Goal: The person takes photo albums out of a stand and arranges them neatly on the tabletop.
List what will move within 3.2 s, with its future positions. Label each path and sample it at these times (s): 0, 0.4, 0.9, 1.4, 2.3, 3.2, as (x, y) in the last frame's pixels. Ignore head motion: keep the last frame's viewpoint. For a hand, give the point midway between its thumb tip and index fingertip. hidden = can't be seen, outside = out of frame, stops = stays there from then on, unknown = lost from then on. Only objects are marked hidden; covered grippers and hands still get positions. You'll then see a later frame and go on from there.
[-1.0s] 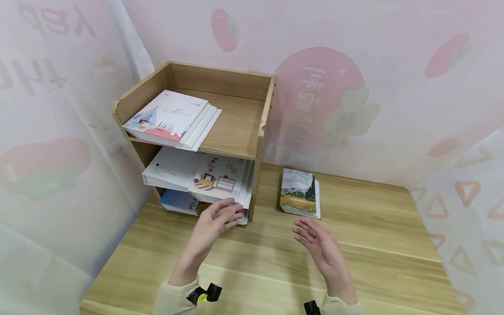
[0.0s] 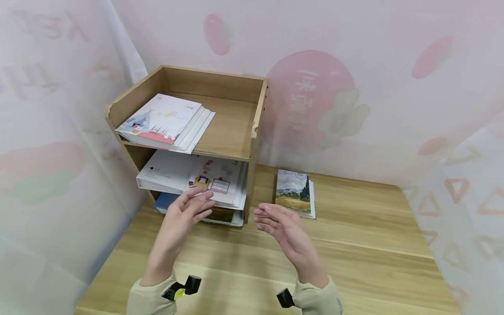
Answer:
left hand: (199, 191) (187, 186) (167, 173) (146, 158) (137, 141) (128, 137)
right hand: (255, 207) (234, 202) (217, 189) (207, 171) (192, 162) (189, 155)

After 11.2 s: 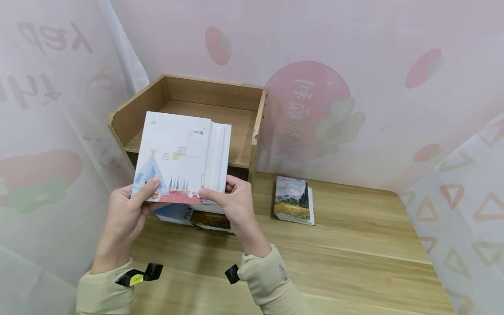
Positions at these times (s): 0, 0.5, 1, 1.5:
white photo album with blue tent cover: (182, 158) (190, 160) (198, 162) (207, 165)
left hand: (154, 181) (162, 182) (172, 187) (181, 191)
right hand: (197, 185) (205, 187) (216, 190) (226, 192)

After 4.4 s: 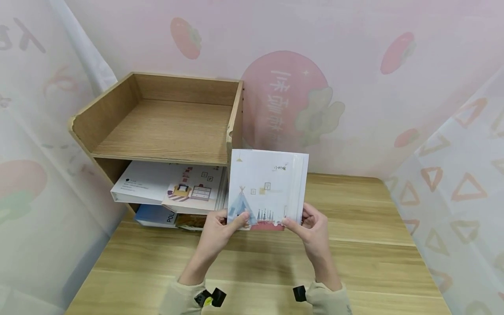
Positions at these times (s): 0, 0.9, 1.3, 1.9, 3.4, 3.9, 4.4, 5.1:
white photo album with blue tent cover: (268, 190) (276, 202) (278, 207) (282, 219) (298, 233) (304, 232) (307, 228) (313, 225)
left hand: (242, 216) (253, 223) (257, 227) (261, 235) (277, 253) (284, 252) (288, 245) (295, 240)
right hand: (278, 211) (288, 222) (290, 226) (292, 236) (309, 250) (314, 249) (318, 244) (323, 240)

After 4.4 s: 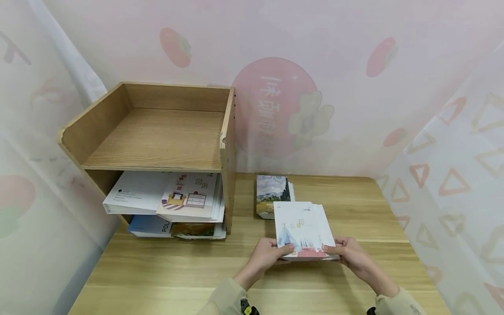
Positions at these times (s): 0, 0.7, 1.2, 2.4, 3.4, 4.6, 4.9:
white photo album with blue tent cover: (304, 230) (309, 227) (312, 221) (315, 207) (314, 202) stops
left hand: (286, 248) (292, 242) (294, 236) (297, 219) (292, 209) stops
right hand: (315, 245) (320, 241) (322, 238) (330, 221) (327, 215) (331, 215) (332, 215)

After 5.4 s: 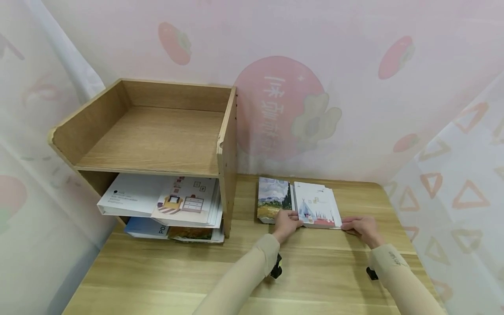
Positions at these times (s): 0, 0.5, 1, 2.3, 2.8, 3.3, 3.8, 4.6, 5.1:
left hand: (294, 217) (295, 215) (297, 222) (243, 236) (208, 232) (169, 218) (158, 208) (164, 207) (165, 208)
right hand: (335, 222) (337, 220) (326, 218) (275, 239) (257, 240) (233, 237) (210, 224) (200, 214) (200, 213)

